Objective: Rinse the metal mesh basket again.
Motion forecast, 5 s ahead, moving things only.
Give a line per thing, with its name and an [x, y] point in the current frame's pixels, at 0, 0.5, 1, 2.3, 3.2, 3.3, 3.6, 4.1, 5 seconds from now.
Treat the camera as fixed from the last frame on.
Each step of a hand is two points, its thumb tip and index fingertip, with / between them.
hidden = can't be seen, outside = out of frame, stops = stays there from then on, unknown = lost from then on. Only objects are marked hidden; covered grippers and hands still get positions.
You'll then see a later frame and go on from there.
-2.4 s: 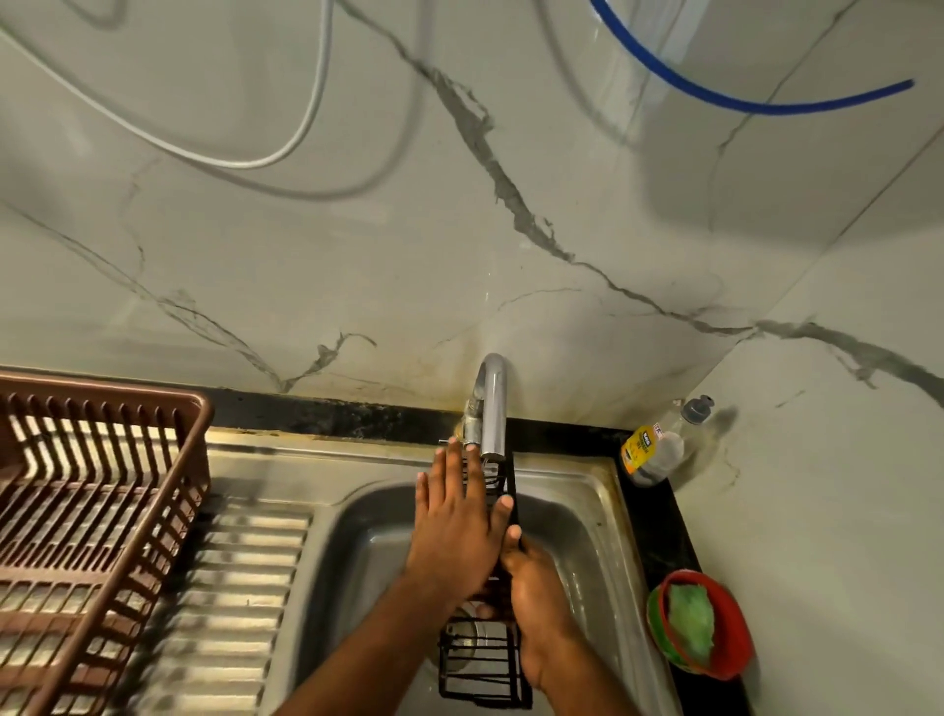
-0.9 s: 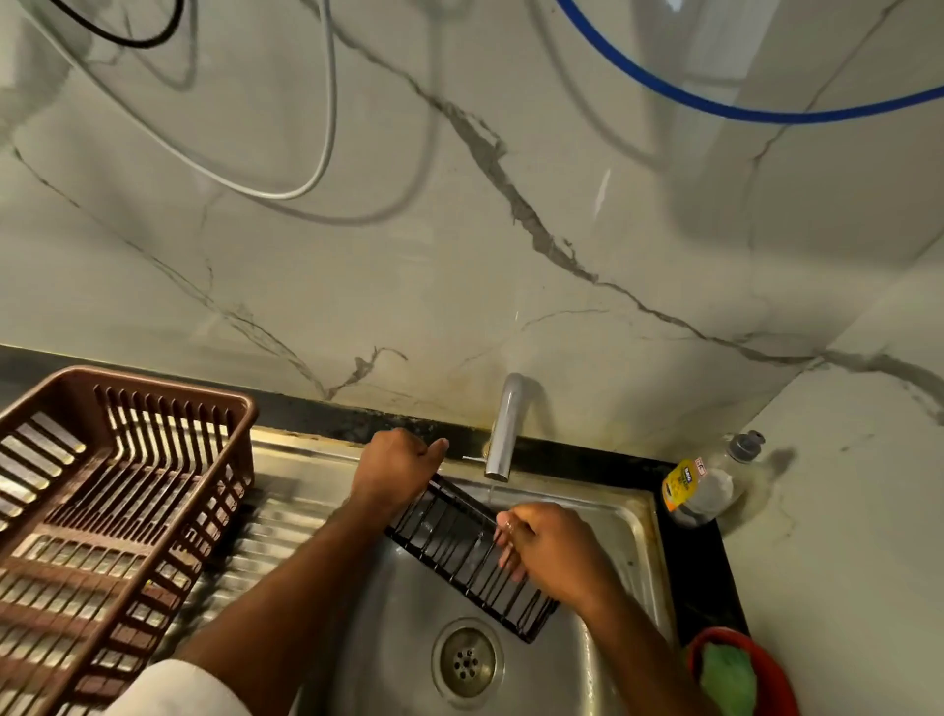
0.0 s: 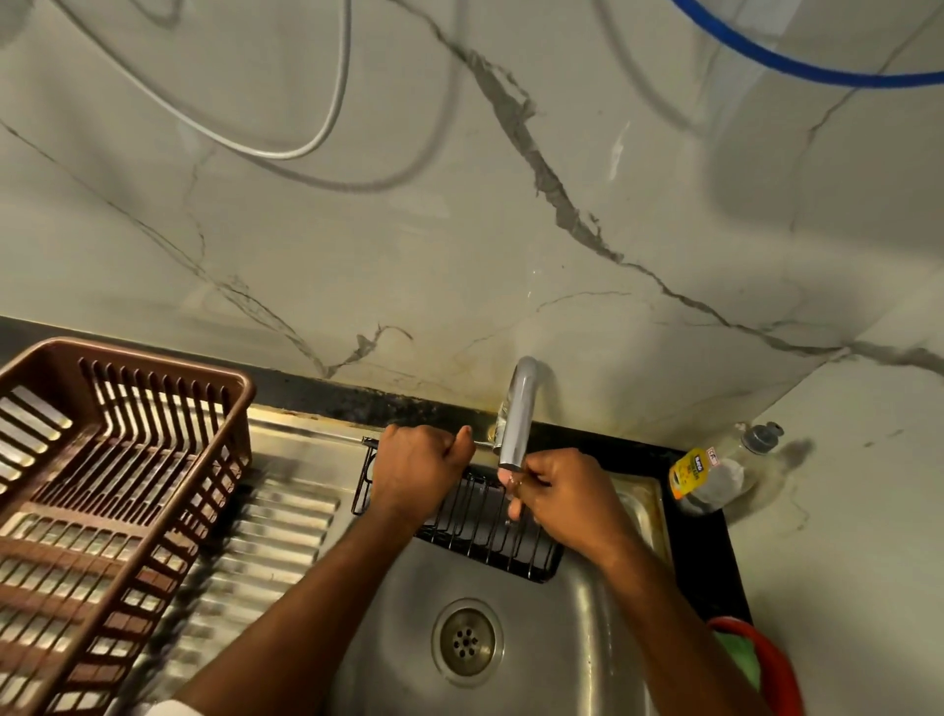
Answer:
black wire mesh basket: [463, 511] [478, 522] [483, 544] [481, 543] [511, 555] [508, 546] [504, 539] [476, 527] [466, 531]
left hand: [469, 426]/[445, 477] [456, 429]/[443, 479] [492, 456]/[499, 501] [465, 449]/[449, 492] [481, 444]/[472, 469] [469, 437]/[455, 464] [498, 455]/[470, 487] [453, 447]/[431, 484] [457, 458]/[440, 500]
right hand: [504, 472]/[507, 487] [521, 471]/[528, 494] [492, 472]/[497, 502] [505, 478]/[503, 482] [507, 493]/[505, 490] [522, 497]/[519, 495] [510, 494]/[508, 494] [525, 489]/[525, 493] [503, 484]/[501, 473]

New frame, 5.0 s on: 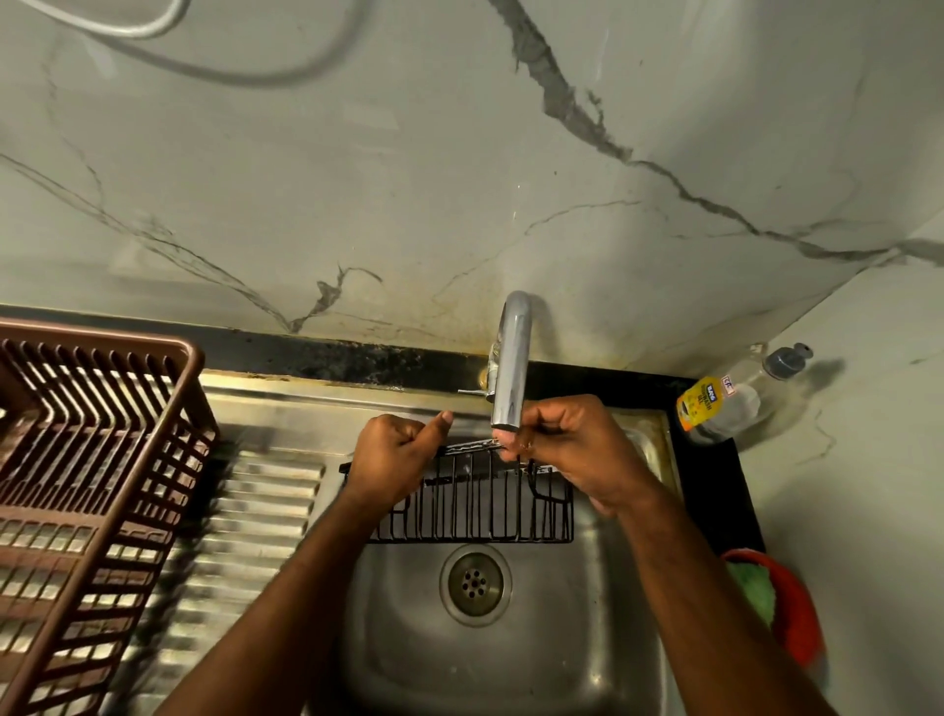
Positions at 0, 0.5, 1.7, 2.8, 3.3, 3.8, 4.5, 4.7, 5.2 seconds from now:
black wire mesh basket: [462, 495] [496, 498] [500, 496] [545, 482] [508, 491] [482, 519] [494, 528] [509, 522] [505, 526]
left hand: [446, 414]/[432, 461] [487, 401]/[472, 452] [478, 386]/[471, 446] [447, 441]/[463, 458] [419, 437]/[435, 456] [387, 502]/[419, 532] [437, 463]/[457, 442] [462, 436]/[488, 436] [468, 454]/[483, 448]
right hand: [500, 442]/[497, 432] [485, 446]/[487, 444] [469, 438]/[465, 429] [449, 459]/[478, 418] [574, 446]/[590, 391] [579, 483]/[583, 449] [530, 491]/[581, 442] [550, 473]/[602, 432] [538, 488]/[587, 440]

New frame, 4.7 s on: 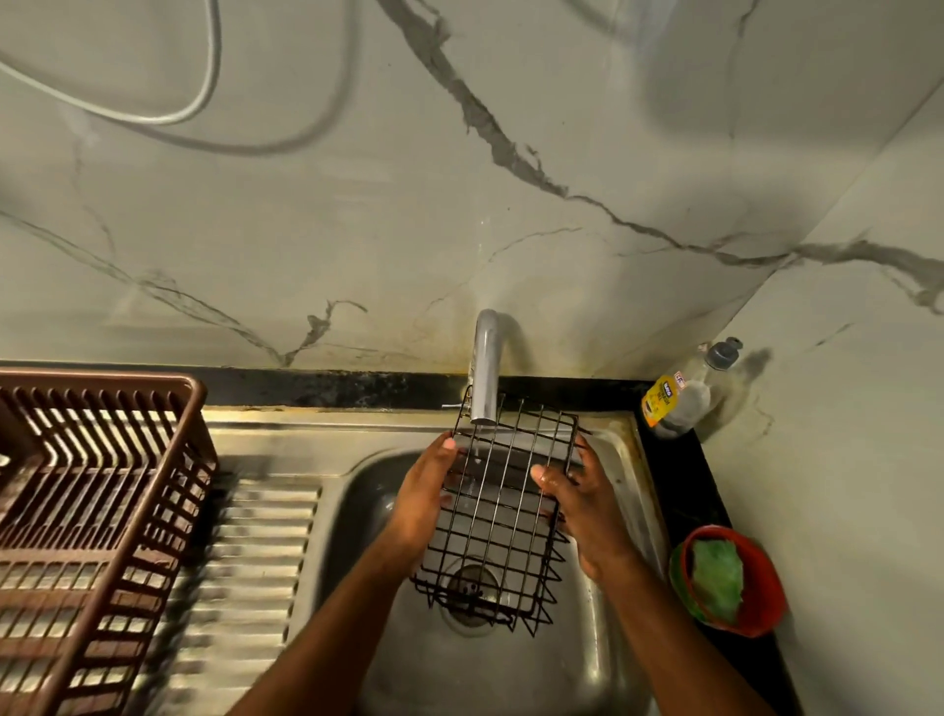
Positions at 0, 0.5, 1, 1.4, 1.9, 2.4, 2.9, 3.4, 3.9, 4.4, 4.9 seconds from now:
black wire mesh basket: [496, 517] [492, 519] [487, 528] [490, 518] [496, 500] [497, 484] [453, 490] [480, 481] [508, 519] [476, 516] [465, 521]
left hand: [447, 440]/[471, 440] [454, 456]/[467, 452] [446, 469]/[454, 463] [448, 456]/[458, 452] [453, 441]/[460, 438] [471, 450]/[456, 426] [426, 465]/[404, 441] [437, 442]/[425, 429] [487, 480]/[476, 452] [469, 517]/[440, 447] [428, 472]/[427, 438]
right hand: [528, 468]/[573, 431] [517, 479]/[561, 438] [510, 491]/[553, 447] [512, 476]/[553, 435] [515, 461]/[556, 423] [512, 429]/[563, 394] [410, 536]/[427, 443] [417, 550]/[446, 459] [465, 437]/[505, 375] [518, 426]/[510, 409] [465, 447]/[492, 469]

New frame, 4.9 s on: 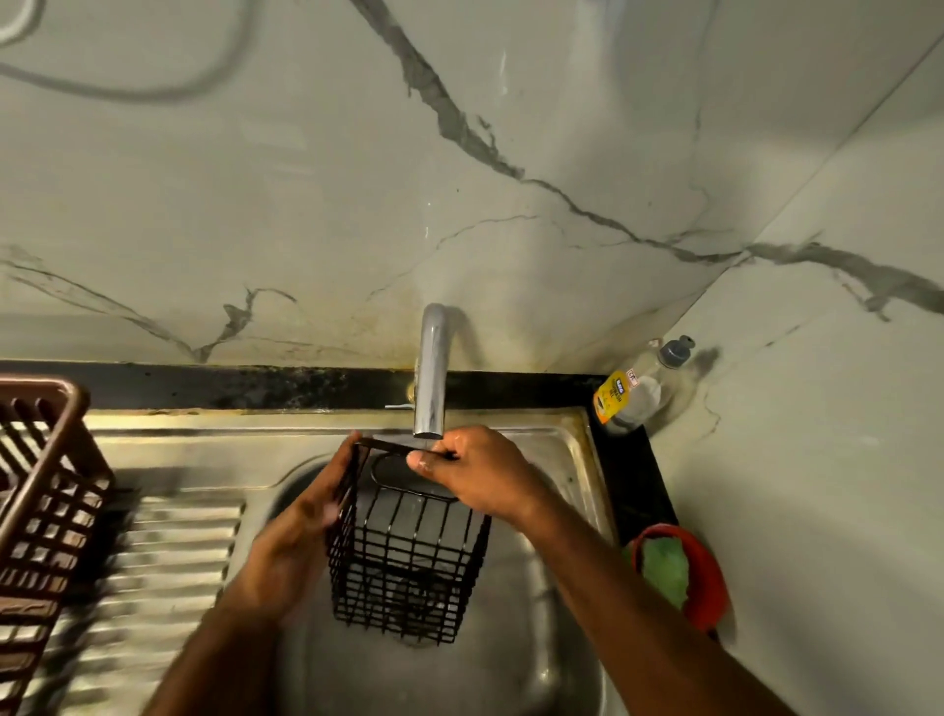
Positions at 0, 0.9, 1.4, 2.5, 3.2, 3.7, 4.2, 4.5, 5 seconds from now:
black wire mesh basket: [409, 543] [423, 524] [427, 519] [401, 515] [431, 509] [409, 503] [420, 531] [425, 523] [421, 521]
left hand: [364, 496]/[366, 447] [449, 482]/[430, 426] [426, 433]/[423, 432] [332, 427]/[354, 474] [332, 433]/[338, 455] [307, 438]/[310, 454] [331, 509]/[324, 467] [326, 597]/[343, 535] [325, 576]/[333, 502]
right hand: [409, 458]/[439, 481] [445, 444]/[435, 464] [439, 435]/[436, 469] [417, 418]/[406, 415] [406, 416]/[457, 394] [473, 395]/[511, 402] [502, 514]/[515, 478] [530, 551]/[533, 482] [469, 523]/[454, 506]

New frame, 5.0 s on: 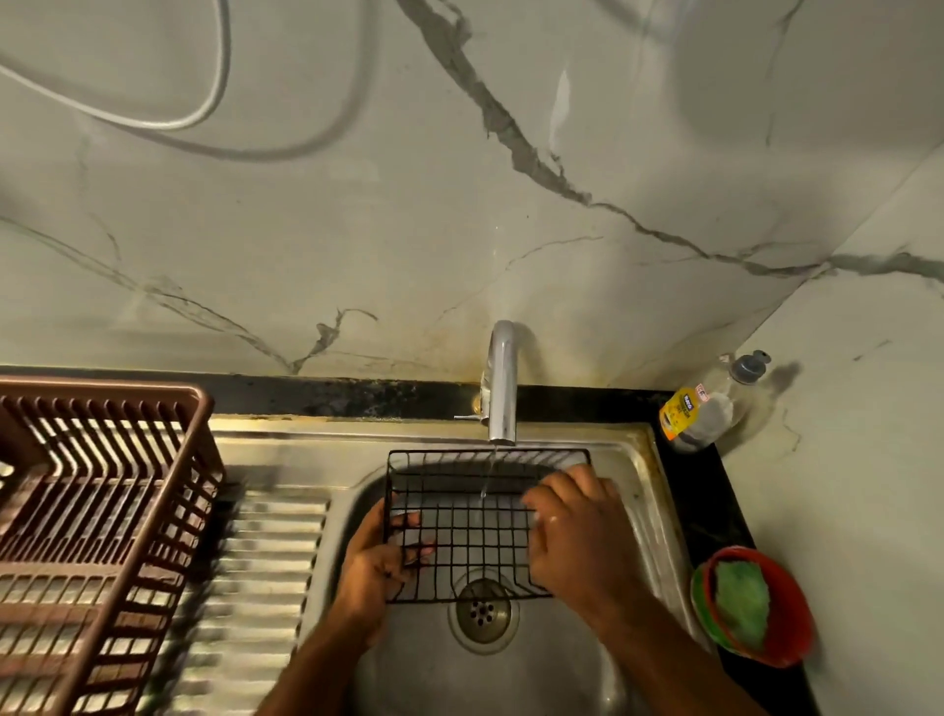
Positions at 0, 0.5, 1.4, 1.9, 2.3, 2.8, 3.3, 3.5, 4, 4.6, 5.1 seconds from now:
black wire mesh basket: [490, 526] [537, 543] [501, 511] [521, 522] [515, 526] [509, 510] [506, 515] [478, 509] [505, 522] [501, 524] [491, 540]
left hand: [402, 571]/[408, 504] [443, 563]/[451, 504] [414, 558]/[421, 488] [435, 561]/[440, 495] [428, 560]/[432, 491] [424, 539]/[432, 472] [420, 547]/[429, 475] [397, 553]/[404, 479] [433, 552]/[427, 465] [517, 508]/[508, 449] [537, 446]/[523, 430]
right hand: [536, 530]/[521, 513] [480, 543]/[449, 535] [531, 478]/[509, 459] [434, 495]/[472, 468] [474, 498]/[444, 485] [523, 475]/[504, 468] [452, 523]/[418, 502] [512, 490]/[487, 503] [466, 482]/[454, 489] [566, 462]/[507, 449] [542, 466]/[483, 474]

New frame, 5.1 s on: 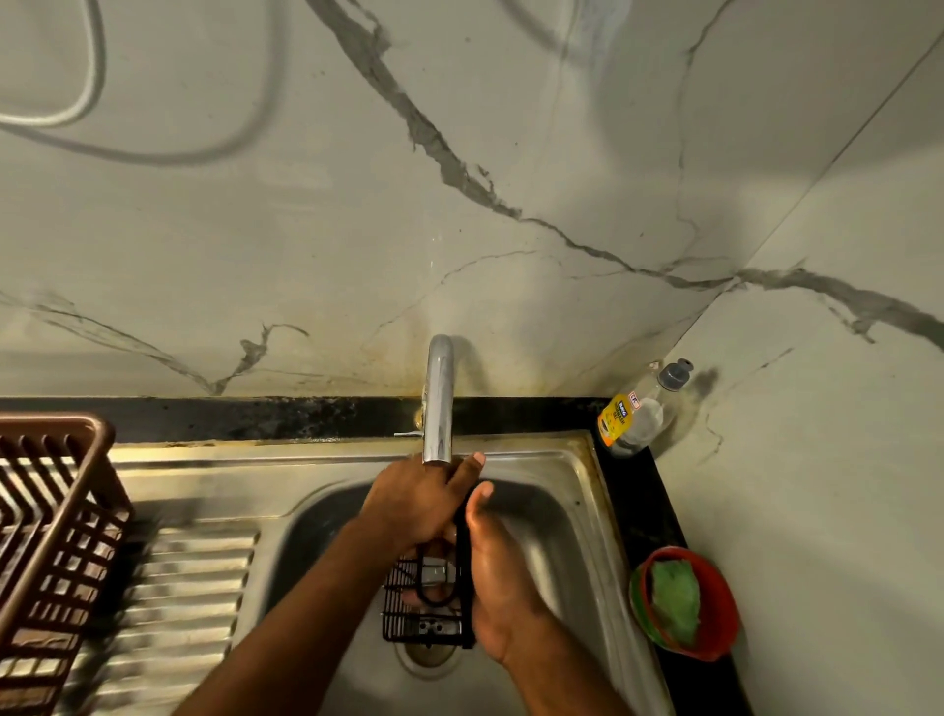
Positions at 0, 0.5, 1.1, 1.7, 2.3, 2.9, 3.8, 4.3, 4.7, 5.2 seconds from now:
black wire mesh basket: [431, 564] [439, 587] [446, 581] [452, 568] [463, 584] [435, 537] [428, 547] [419, 536] [426, 532] [450, 537]
left hand: [476, 463]/[464, 445] [435, 472]/[448, 493] [439, 460]/[456, 469] [456, 460]/[445, 500] [476, 471]/[458, 479] [428, 434]/[415, 435] [434, 446]/[436, 473] [429, 454]/[425, 488] [428, 455]/[411, 489] [451, 450]/[428, 447]
right hand: [480, 484]/[422, 495] [461, 494]/[443, 539] [474, 487]/[472, 525] [466, 462]/[478, 509] [463, 498]/[464, 542] [499, 464]/[482, 486] [471, 452]/[469, 489] [478, 449]/[472, 493] [523, 439]/[499, 477] [503, 459]/[527, 516]

